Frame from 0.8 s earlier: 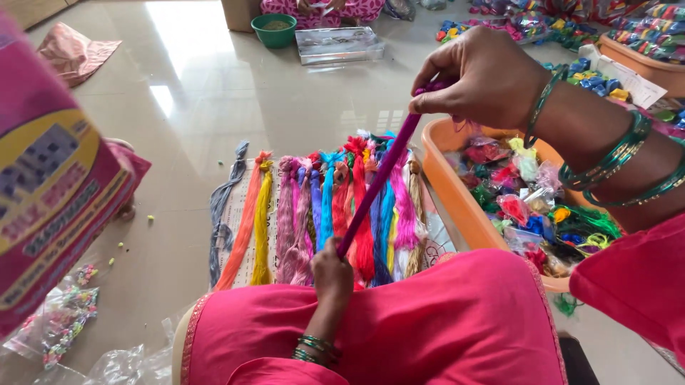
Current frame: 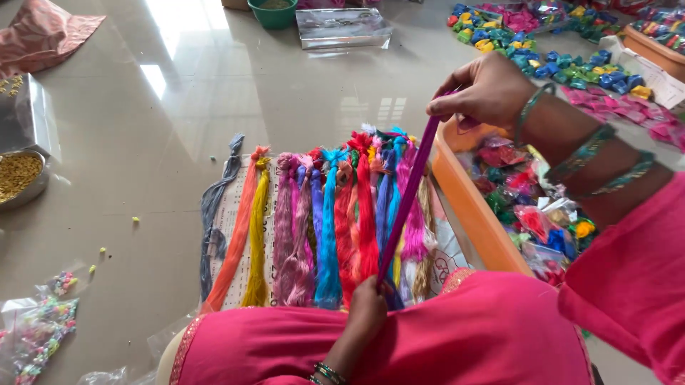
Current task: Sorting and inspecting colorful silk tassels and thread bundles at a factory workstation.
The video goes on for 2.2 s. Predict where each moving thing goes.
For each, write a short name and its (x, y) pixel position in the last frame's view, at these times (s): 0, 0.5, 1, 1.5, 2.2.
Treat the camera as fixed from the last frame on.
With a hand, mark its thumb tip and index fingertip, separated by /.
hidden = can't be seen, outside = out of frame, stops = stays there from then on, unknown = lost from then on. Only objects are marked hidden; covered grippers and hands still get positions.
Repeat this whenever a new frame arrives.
dark purple silk thread bundle: (410, 195) (339, 215) (319, 218) (325, 217) (325, 217)
left hand: (375, 286)/(383, 287) (343, 307)/(339, 304) (339, 300)/(335, 301) (319, 269)/(299, 255) (323, 251)/(318, 243)
right hand: (433, 105)/(434, 104) (338, 140)/(344, 140) (393, 202)/(391, 201) (581, 219)/(578, 220) (540, 229)/(547, 230)

